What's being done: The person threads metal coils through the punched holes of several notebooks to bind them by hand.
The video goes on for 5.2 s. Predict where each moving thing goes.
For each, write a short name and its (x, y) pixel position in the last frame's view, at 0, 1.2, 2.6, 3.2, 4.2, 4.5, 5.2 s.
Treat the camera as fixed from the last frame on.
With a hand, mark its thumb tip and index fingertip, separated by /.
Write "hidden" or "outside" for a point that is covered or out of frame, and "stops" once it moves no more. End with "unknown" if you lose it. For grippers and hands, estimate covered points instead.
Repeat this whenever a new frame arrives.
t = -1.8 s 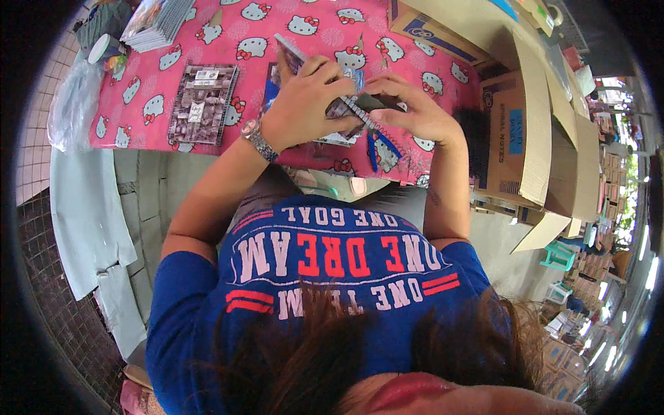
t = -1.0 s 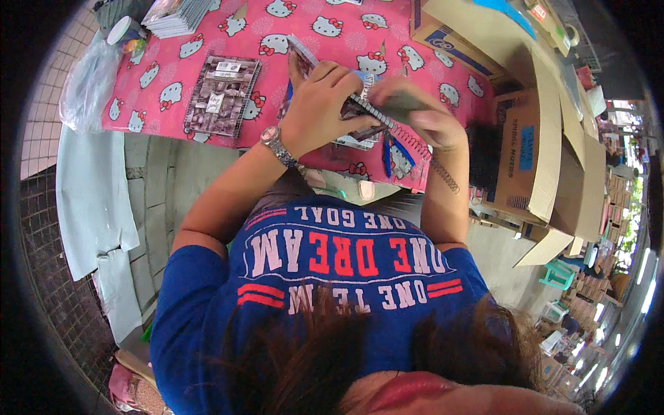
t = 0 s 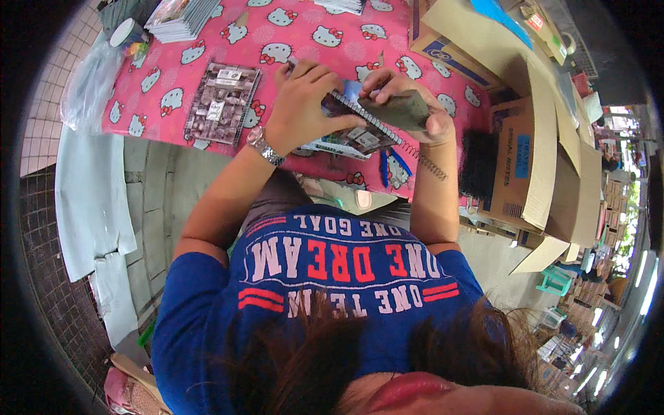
notebook with waterfall front and grey collage back: (348, 116) (349, 120) (354, 82) (200, 101) (226, 100) stops
notebook with waterfall front and grey collage back: (332, 140) (332, 140) (332, 140) (332, 140) (332, 140) (369, 108) (409, 89)
black metal spiral coil: (392, 135) (358, 112) (357, 68) hidden hidden hidden hidden
black metal spiral coil: hidden hidden (433, 132) (433, 132) (439, 138) (423, 143) (430, 122)
blue-handled pliers: (392, 164) (392, 164) (330, 130) (382, 156) (389, 160) stops
dark green rubber pad: (399, 110) (353, 80) (395, 97) stops
left hand: (357, 124)/(339, 91) (317, 101)/(308, 78) (310, 91)/(315, 73) (234, 73)/(240, 58) (341, 148)/(349, 136) (331, 137)/(343, 129) (373, 102)/(368, 86)
right hand: (394, 120)/(361, 98) (353, 98)/(328, 80) (330, 134)/(324, 115) (381, 152)/(389, 138) (424, 127)/(422, 116) (401, 136)/(397, 123) (406, 113)/(403, 97)

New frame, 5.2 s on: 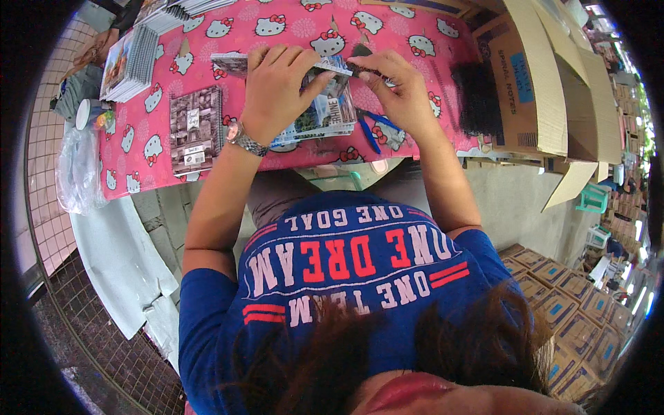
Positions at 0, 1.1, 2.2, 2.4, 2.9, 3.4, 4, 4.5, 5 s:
notebook with waterfall front and grey collage back: (290, 68) (289, 74) (289, 70) (281, 79) (304, 93) (287, 103) (292, 114) (292, 119) (291, 121)
black metal spiral coil: (382, 79) (391, 88) (386, 110) (380, 113) (381, 136) (362, 147) (307, 137) (314, 129) (293, 127)
dark green rubber pad: (361, 52) (361, 52) (361, 62) (364, 47) (388, 100) (337, 98) (335, 88) (301, 86) (291, 83)
left hand: (328, 76)/(316, 62) (336, 79)/(321, 64) (345, 95)/(342, 75) (327, 98)/(312, 77) (343, 117)/(327, 92) (334, 125)/(315, 97) (300, 109)/(275, 83) (297, 113)/(273, 92) (292, 111)/(266, 90)
right hand: (369, 74)/(357, 58) (374, 91)/(366, 72) (362, 73)/(359, 54) (366, 72)/(357, 53) (391, 111)/(354, 96) (368, 118)/(339, 98) (354, 88)/(314, 73) (321, 102)/(296, 88) (316, 91)/(290, 83)

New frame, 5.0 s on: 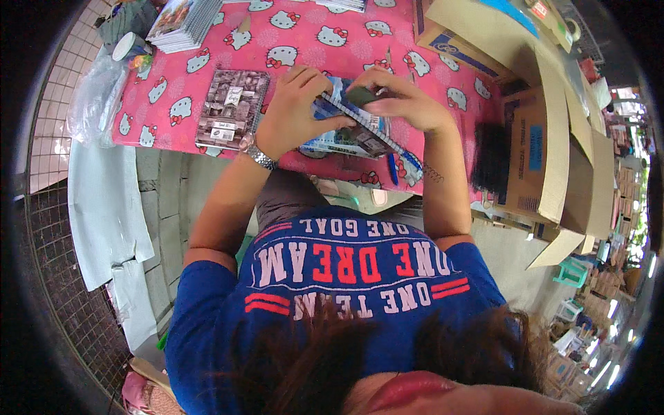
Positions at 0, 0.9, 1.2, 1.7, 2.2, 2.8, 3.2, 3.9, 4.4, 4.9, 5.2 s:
notebook with waterfall front and grey collage back: (358, 129) (359, 125) (370, 111) (365, 84) (369, 82) (233, 88) (226, 106) (240, 101) stops
notebook with waterfall front and grey collage back: (332, 140) (332, 140) (332, 140) (332, 140) (332, 140) (332, 140) (332, 140) (332, 140) (404, 97) (399, 93) (398, 95)
black metal spiral coil: (382, 135) (370, 120) (378, 97) (370, 66) (366, 67) (258, 96) (247, 113) hidden hidden hidden hidden
black metal spiral coil: hidden hidden hidden hidden hidden hidden hidden (438, 146) (416, 130) (417, 136) (408, 135)
blue-handled pliers: (398, 165) (398, 165) (398, 165) (407, 154) (336, 120) (410, 149) (406, 160) stops
dark green rubber pad: (362, 96) (357, 73) (419, 86) (419, 104) stops
left hand: (344, 121)/(330, 93) (333, 103)/(319, 81) (331, 92)/(319, 76) (319, 85)/(314, 76) (308, 90)/(313, 77) (196, 112)/(193, 104) (192, 128)/(189, 122) (349, 143)/(360, 135) (378, 113)/(378, 100) stops
right hand: (382, 112)/(356, 95) (353, 87)/(335, 73) (400, 89)/(417, 75) (397, 162)/(413, 145) (336, 138)/(348, 98) (400, 155)/(411, 139) (457, 133)/(467, 129) (425, 131)/(423, 118) (407, 127)/(408, 114) stops

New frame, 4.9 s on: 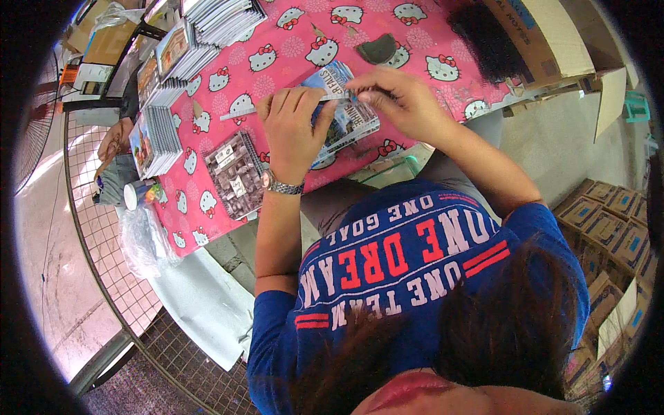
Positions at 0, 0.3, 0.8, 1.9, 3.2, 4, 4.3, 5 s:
notebook with waterfall front and grey collage back: (288, 105) (288, 106) (303, 103) (304, 104) (309, 100) (307, 113) (306, 111) (313, 107)
black metal spiral coil: (379, 93) (368, 102) (379, 98) (374, 90) (382, 94) (378, 122) (376, 124) (385, 115)
dark green rubber pad: (378, 49) (378, 49) (378, 49) (378, 49) (369, 50) (358, 104) (355, 98) (354, 76)
left hand: (336, 103)/(324, 96) (333, 104)/(321, 97) (343, 101)/(332, 94) (353, 102)/(347, 84) (331, 111)/(311, 99) (345, 126)/(324, 108) (343, 128)/(325, 103) (332, 116)/(305, 96)
right hand: (363, 96)/(351, 86) (364, 99)/(350, 90) (372, 98)/(360, 89) (373, 100)/(363, 77) (361, 62)/(369, 44) (374, 117)/(341, 102) (374, 124)/(338, 106) (366, 88)/(327, 83)

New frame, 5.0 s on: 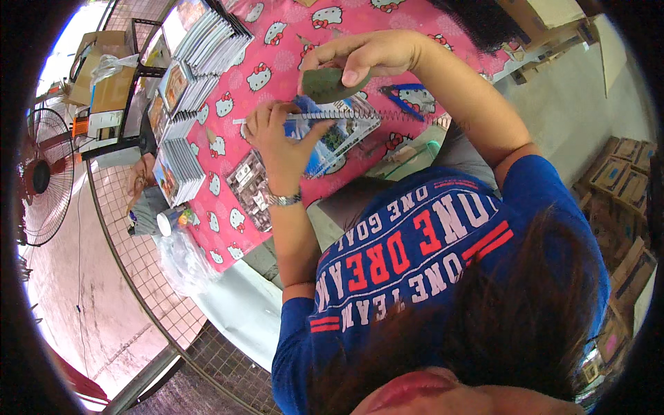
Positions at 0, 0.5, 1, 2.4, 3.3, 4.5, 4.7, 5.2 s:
notebook with waterfall front and grey collage back: (307, 118) (317, 119) (322, 126) (325, 135) (304, 92) (253, 153) (258, 194) (232, 204)
black metal spiral coil: (368, 114) (372, 112) (366, 120) (330, 126) (293, 83) hidden hidden (211, 205)
blue-handled pliers: (403, 98) (403, 98) (403, 98) (403, 98) (403, 98) (351, 100) (395, 104) (399, 105)
dark green rubber pad: (327, 84) (320, 99) (317, 107) (285, 122) (377, 47) (386, 53) stops
left hand: (327, 123)/(297, 110) (327, 125)/(302, 115) (328, 128)/(301, 119) (296, 139)/(276, 131) (275, 124)/(268, 123) (241, 196)/(238, 192) (246, 228)/(242, 227) (220, 239)/(214, 233)
right hand: (340, 93)/(308, 96) (347, 114)/(312, 105) (344, 118)/(315, 110) (308, 128)/(281, 127) (373, 62)/(364, 29) (377, 118)/(361, 83) (407, 98)/(398, 74) (454, 14)/(449, 2)

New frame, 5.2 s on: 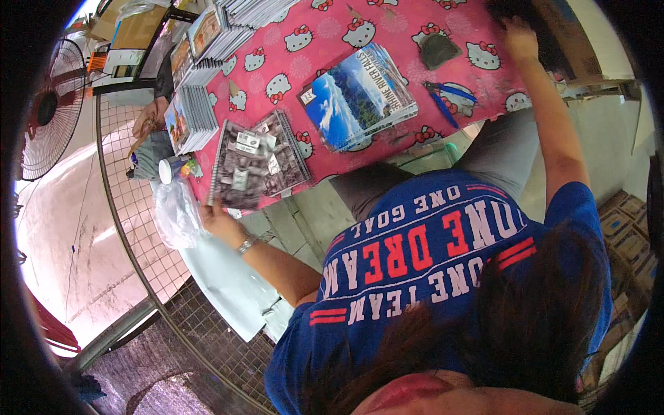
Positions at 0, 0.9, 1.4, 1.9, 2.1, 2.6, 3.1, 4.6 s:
notebook with waterfall front and grey collage back: (241, 166) (270, 155) (278, 153) stops
notebook with waterfall front and grey collage back: (356, 98) (356, 98) (356, 98) (323, 81) (325, 79) (329, 84) (336, 89) (336, 90)
black metal spiral coil: hidden hidden (450, 57) (395, 59) (391, 61) (398, 71) (412, 81) (471, 90)
dark green rubber pad: (438, 51) (438, 51) (438, 51) (438, 51) (438, 51) (438, 51) (438, 51) (391, 70)
left hand: (221, 200)/(215, 193) (273, 161)/(253, 150) (380, 131)/(384, 112) (353, 78)/(346, 66) (359, 78)/(349, 67) (373, 77)/(361, 68) (382, 87)/(378, 68) (388, 101)/(350, 82)
right hand: (504, 28)/(502, 15) (476, 3)/outside (426, 61)/(411, 53) (392, 65)/(376, 47) (389, 66)/(374, 54) (400, 79)/(383, 63) (402, 78)/(389, 62) (390, 69)/(363, 71)

